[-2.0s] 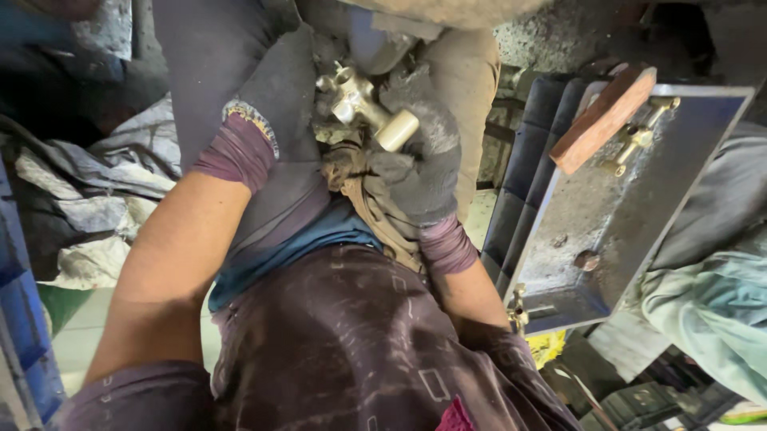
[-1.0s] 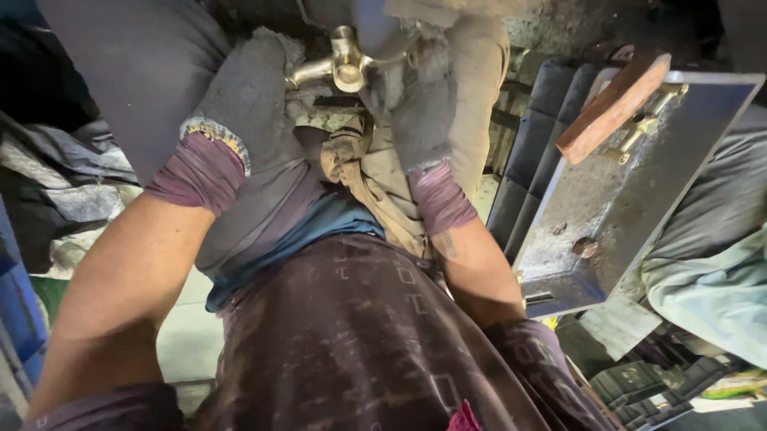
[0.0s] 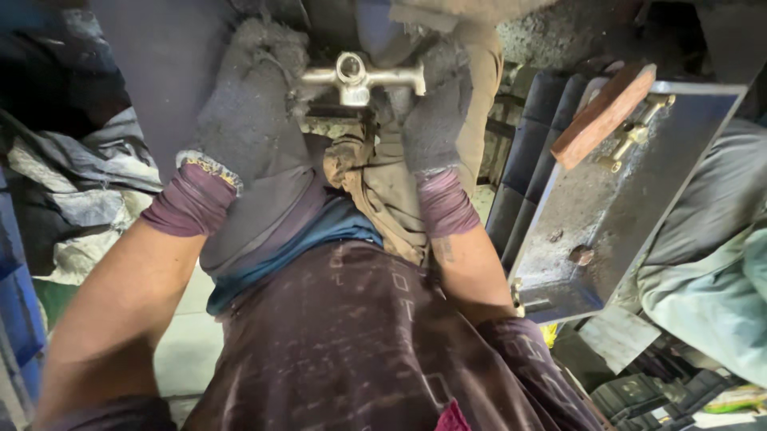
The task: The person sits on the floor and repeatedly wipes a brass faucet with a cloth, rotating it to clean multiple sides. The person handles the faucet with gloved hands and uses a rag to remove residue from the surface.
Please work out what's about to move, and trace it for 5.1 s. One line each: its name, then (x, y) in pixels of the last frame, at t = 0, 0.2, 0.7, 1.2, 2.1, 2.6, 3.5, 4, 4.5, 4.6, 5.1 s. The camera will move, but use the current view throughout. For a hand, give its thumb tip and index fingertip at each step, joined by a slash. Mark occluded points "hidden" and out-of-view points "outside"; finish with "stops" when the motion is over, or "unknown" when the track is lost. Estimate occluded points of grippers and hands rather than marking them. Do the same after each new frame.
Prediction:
brass faucet body: (352, 78) (353, 79) (354, 76) (382, 183) (393, 272) (416, 266) (350, 90) (352, 91) (412, 124) (408, 112) (403, 202)
left hand: (281, 75)/(291, 50) (293, 92)/(303, 58) (299, 109)/(304, 81) (306, 165)/(289, 134) (333, 265)/(312, 214) (335, 231)/(327, 190) (292, 119)/(302, 72) (300, 94)/(299, 77) (367, 108)/(373, 123) (368, 96)/(378, 124) (347, 176)/(346, 161)
right hand: (389, 86)/(428, 53) (402, 79)/(426, 58) (412, 81)/(438, 48) (418, 187)/(464, 171) (460, 303)/(473, 270) (489, 293)/(491, 270) (410, 80)/(434, 59) (407, 78)/(429, 53) (455, 104)/(478, 89) (449, 107)/(476, 85) (413, 215)/(432, 198)

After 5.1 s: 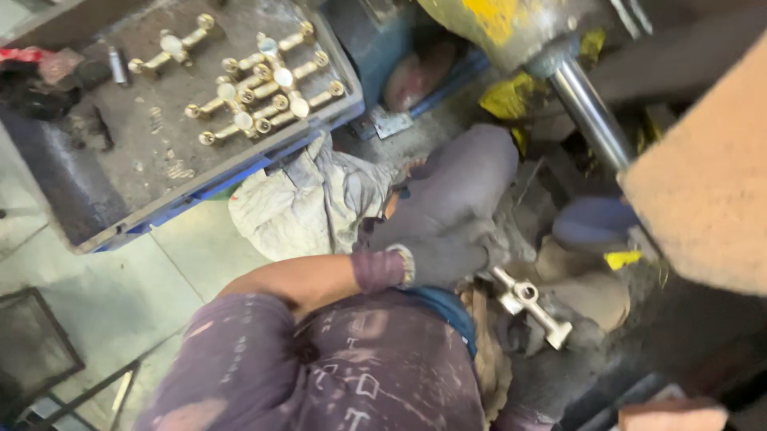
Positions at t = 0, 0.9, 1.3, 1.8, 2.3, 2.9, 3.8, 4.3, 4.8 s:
brass faucet body: (523, 296) (542, 354) (520, 334) (498, 219) (533, 217) (507, 204) (508, 196) (515, 197) (523, 266)
reddish polishing compound bar: (671, 419) (671, 419) (671, 419) (683, 387) (536, 294) (538, 261) (668, 341) (745, 387) (745, 387)
left hand: (498, 253)/(498, 248) (539, 304)/(559, 292) (534, 285)/(548, 271) (481, 191)/(490, 175) (526, 173)/(522, 160) (493, 183)/(509, 168) (505, 162)/(518, 148) (525, 149)/(525, 148) (508, 193)/(510, 205)
right hand: (530, 304)/(548, 306) (523, 377)/(559, 369) outside/(633, 415) (724, 367)/(725, 387) (559, 289)/(570, 281) (535, 237)/(542, 233) unknown

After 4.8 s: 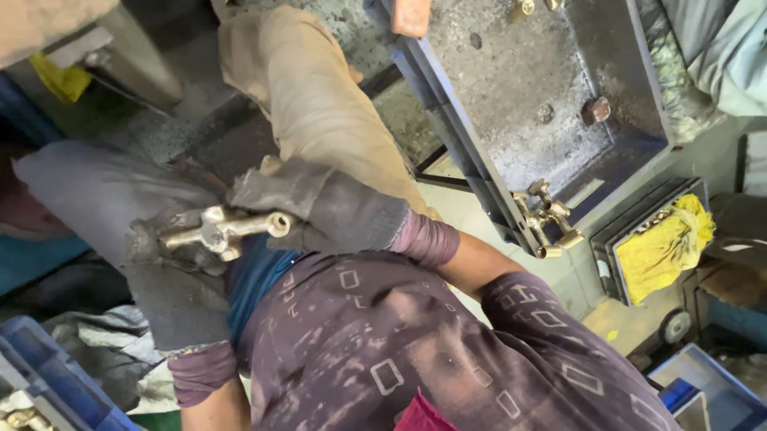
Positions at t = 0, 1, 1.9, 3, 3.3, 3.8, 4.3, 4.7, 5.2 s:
brass faucet body: (219, 231) (321, 255) (223, 144) (222, 137) (217, 187) (228, 149) (233, 149) (231, 146) (229, 162)
left hand: (131, 225)/(163, 210) (238, 293)/(220, 255) (195, 187)/(178, 163) (147, 147)/(175, 141) (184, 238)/(159, 210) (185, 188)/(162, 173) (186, 177)/(161, 168) (197, 169)/(174, 162) (141, 203)/(157, 175)
right hand: (273, 235)/(238, 200) (369, 233)/(358, 220) (267, 116)/(257, 110) (263, 106)/(251, 101) (260, 136)/(248, 144) (255, 121)/(255, 94) (281, 127)/(278, 101) (272, 123)/(247, 94) (273, 108)/(268, 124)

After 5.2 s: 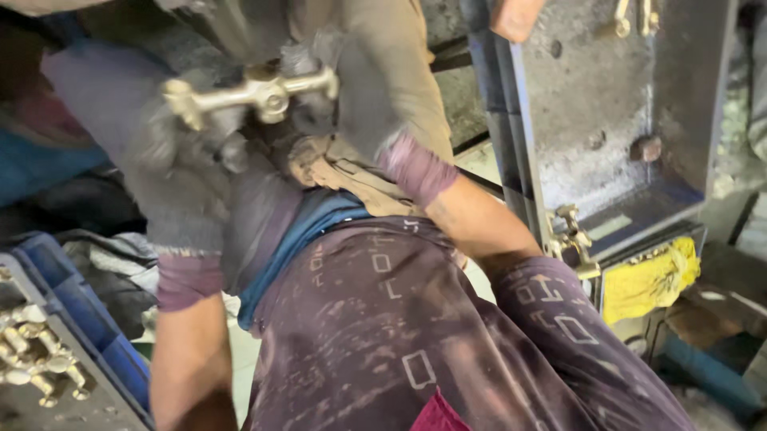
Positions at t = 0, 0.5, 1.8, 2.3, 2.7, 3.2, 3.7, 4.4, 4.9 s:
brass faucet body: (266, 93) (227, 137) (355, 219) (291, 171) (246, 69) (264, 60) (257, 54) (225, 78) (245, 67)
left hand: (163, 117)/(185, 88) (244, 149)/(253, 144) (275, 221)/(287, 182) (202, 195)/(217, 163) (189, 100)/(173, 84) (224, 90)/(190, 40) (176, 56)/(177, 40) (101, 110)/(67, 67) (177, 93)/(154, 49)
right hand: (324, 43)/(314, 60) (319, 155)/(309, 137) (375, 209)/(383, 185) (329, 144)/(338, 116) (294, 61)/(305, 12) (303, 52)/(311, 18) (297, 48)/(312, 13) (303, 10)/(281, 41) (289, 37)/(295, 40)

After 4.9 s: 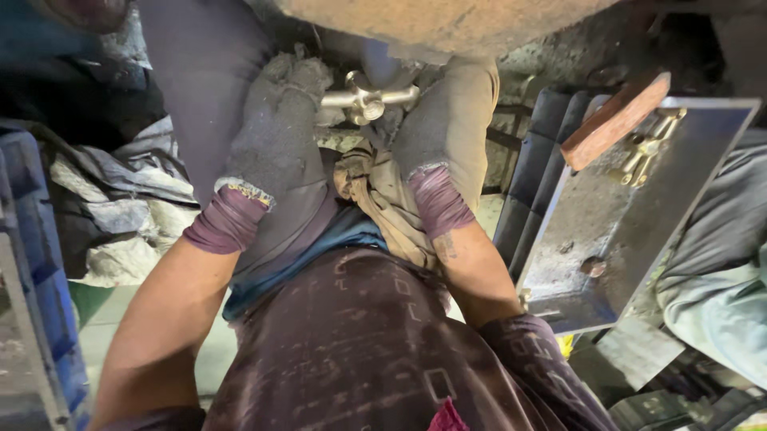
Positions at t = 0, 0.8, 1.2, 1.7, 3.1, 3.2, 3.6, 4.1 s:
brass faucet body: (364, 99) (357, 92) (401, 195) (424, 272) (405, 267) (409, 262) (402, 201) (400, 106)
left hand: (314, 105)/(319, 61) (306, 107)/(307, 63) (321, 149)/(350, 156) (312, 185)/(302, 147) (333, 270)/(324, 219) (303, 232)/(283, 182) (282, 166)/(273, 129) (308, 108)/(320, 86)
right hand: (402, 87)/(400, 88) (386, 101)/(402, 87) (437, 209)/(449, 183) (452, 328)/(460, 277) (455, 258)/(471, 238) (458, 257)/(467, 242) (453, 218)/(455, 204) (476, 119)/(480, 96)

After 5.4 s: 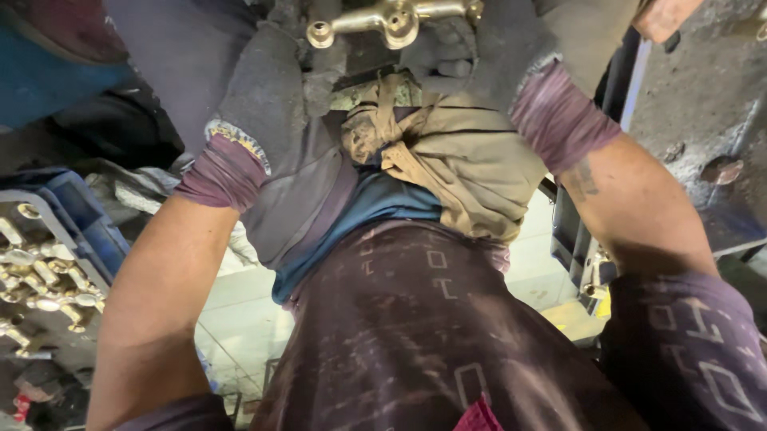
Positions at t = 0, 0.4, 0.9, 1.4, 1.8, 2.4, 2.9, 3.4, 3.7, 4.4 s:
brass faucet body: (398, 20) (395, 16) (469, 172) (526, 227) (535, 228) (520, 178) outside outside (409, 3) (508, 200)
left hand: (327, 63)/(317, 42) (291, 6)/(325, 29) (376, 139)/(400, 131) (410, 188)/(427, 148) (414, 201)/(434, 163) (392, 187)/(406, 139) (292, 1)/(334, 17) outside (305, 2)/(343, 5) (371, 180)/(368, 149)
right hand: outside/(439, 17) outside/(426, 6) (500, 189)/(526, 154) (558, 252)/(597, 242) (566, 239)/(647, 230) (517, 192)/(571, 125) outside outside outside (520, 211)/(551, 182)

